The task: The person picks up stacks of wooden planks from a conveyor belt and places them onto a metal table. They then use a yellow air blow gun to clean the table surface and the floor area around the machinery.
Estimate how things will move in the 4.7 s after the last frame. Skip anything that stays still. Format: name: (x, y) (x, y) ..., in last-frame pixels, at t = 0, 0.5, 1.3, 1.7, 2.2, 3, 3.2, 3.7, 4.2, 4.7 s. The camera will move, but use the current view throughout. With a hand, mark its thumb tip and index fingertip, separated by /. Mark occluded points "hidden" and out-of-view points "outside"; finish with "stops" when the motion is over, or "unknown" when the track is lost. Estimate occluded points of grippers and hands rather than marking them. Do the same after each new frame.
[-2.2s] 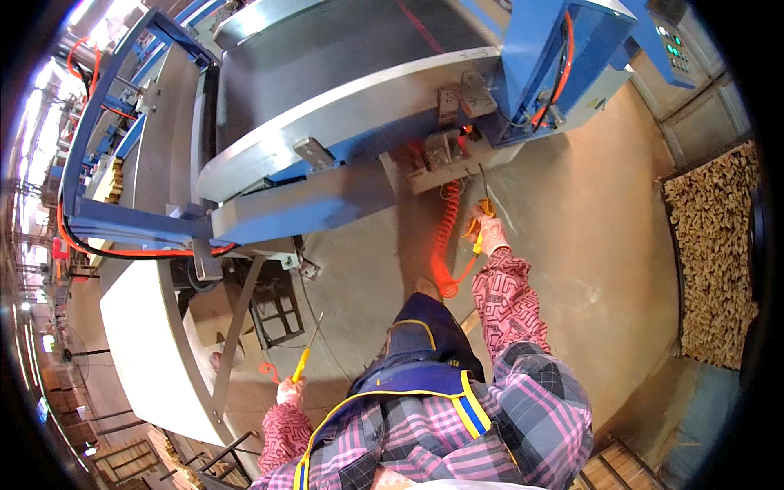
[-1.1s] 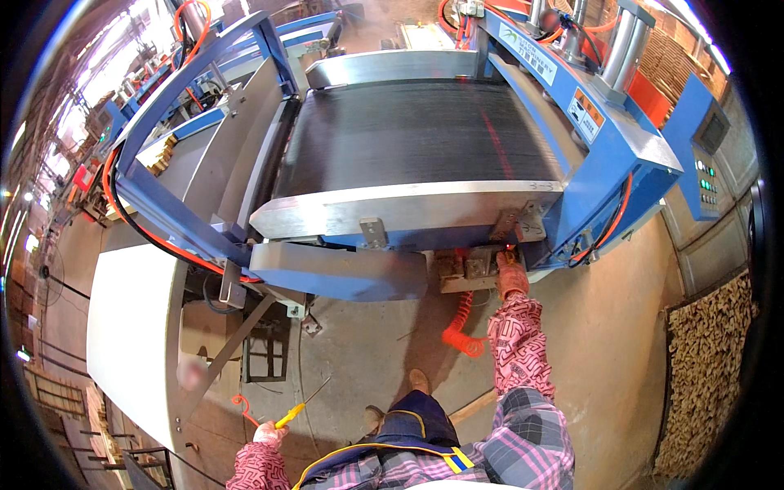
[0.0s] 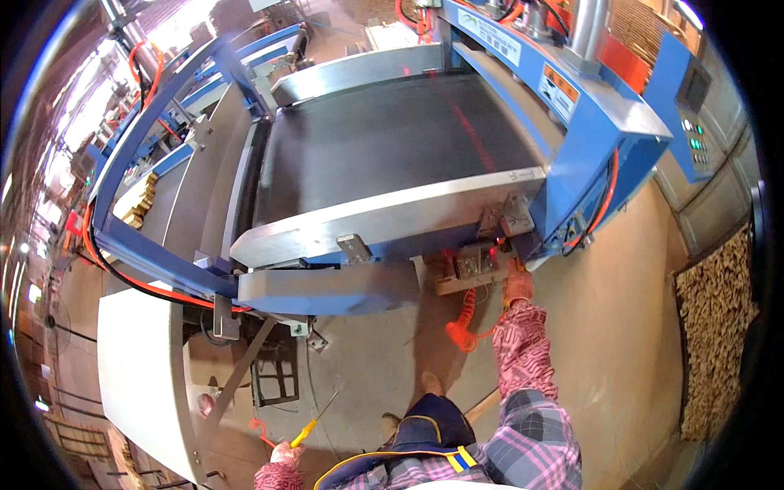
bright yellow air blow gun: (305, 432) (307, 429) (298, 426) (317, 418) (325, 417) (326, 416) (327, 412) (316, 422) (319, 424) (314, 418)
worn dark yellow air blow gun: (513, 272) (519, 273) (556, 289) (561, 281) (568, 273) (571, 276) (563, 291) (503, 292) (530, 326) (442, 101)
left hand: (300, 448)/(295, 449) (304, 443)/(301, 443) (297, 437)/(290, 437) (312, 434)/(301, 435) (321, 433)/(311, 435) (320, 431)/(310, 433) (322, 431)/(312, 432) (312, 436)/(306, 439) stops
right hand: (508, 273)/(514, 268) (514, 271)/(515, 257) (554, 280)/(548, 294) (550, 275)/(556, 281) (563, 258)/(567, 260) (566, 269)/(569, 263) (560, 292)/(562, 284) (491, 301)/(503, 295) (516, 317)/(520, 324) (418, 108)/(461, 128)

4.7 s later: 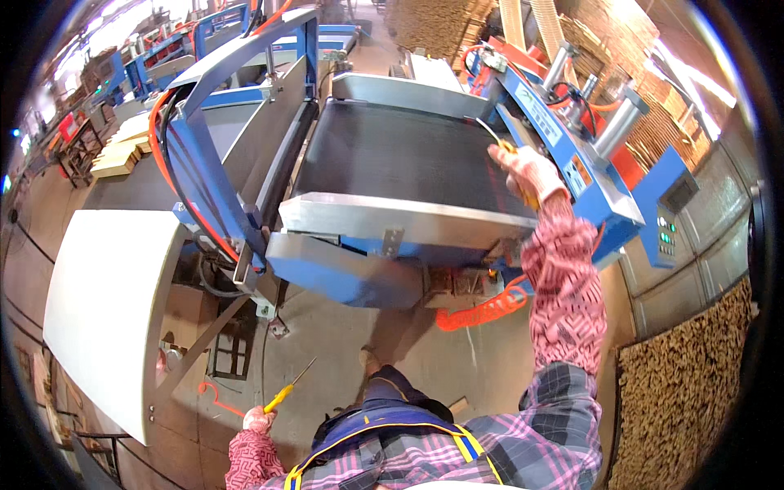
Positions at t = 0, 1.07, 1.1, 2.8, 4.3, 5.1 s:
bright yellow air blow gun: (279, 397) (269, 380) (269, 380) (272, 404) (176, 440) (101, 385)
worn dark yellow air blow gun: (510, 153) (472, 91) (473, 91) (515, 340) hidden hidden
left hand: (274, 413)/(267, 415) (268, 396)/(258, 398) (268, 395)/(258, 398) (266, 417)/(256, 414) (182, 447)/(184, 447) (103, 384)/(106, 381)
right hand: (494, 151)/(513, 176) (465, 92)/(475, 101) (465, 92)/(474, 101) (511, 332)/(514, 333) (201, 430)/(207, 422) (85, 384)/(80, 359)

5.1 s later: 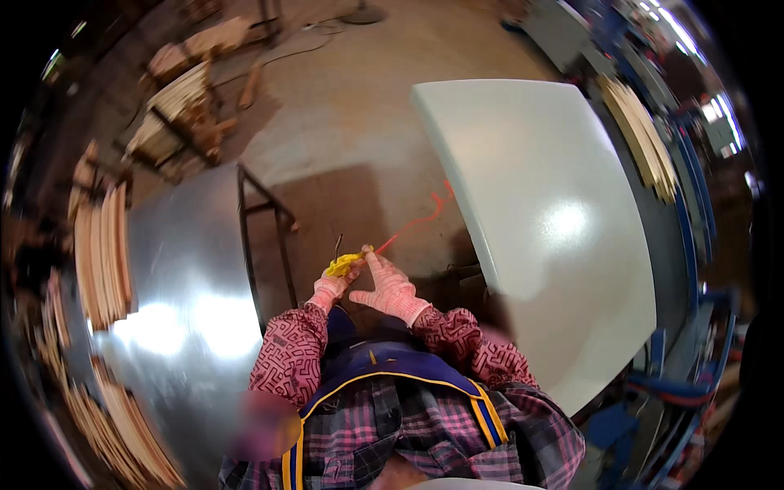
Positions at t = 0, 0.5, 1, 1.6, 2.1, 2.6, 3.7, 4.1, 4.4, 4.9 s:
bright yellow air blow gun: (343, 263) (339, 125) (281, 105) (340, 99) (292, 74) (333, 42) (326, 17) (288, 17) (313, 2) (358, 1)
left hand: (354, 273)/(355, 265) (347, 163)/(348, 154) (312, 126)/(312, 124) (266, 124)/(268, 133) (269, 99)/(269, 108) (266, 82)/(259, 89) (254, 59)/(251, 62) (270, 48)/(265, 51) (280, 41)/(275, 44) (282, 33)/(278, 38)
right hand: (356, 298)/(372, 250) (323, 123)/(353, 90) (280, 110)/(293, 103) (336, 101)/(343, 106) (293, 75)/(300, 77) (328, 43)/(337, 46) (319, 22)/(324, 23) (285, 18)/(292, 20) (309, 3)/(316, 6) (351, 4)/(356, 5)

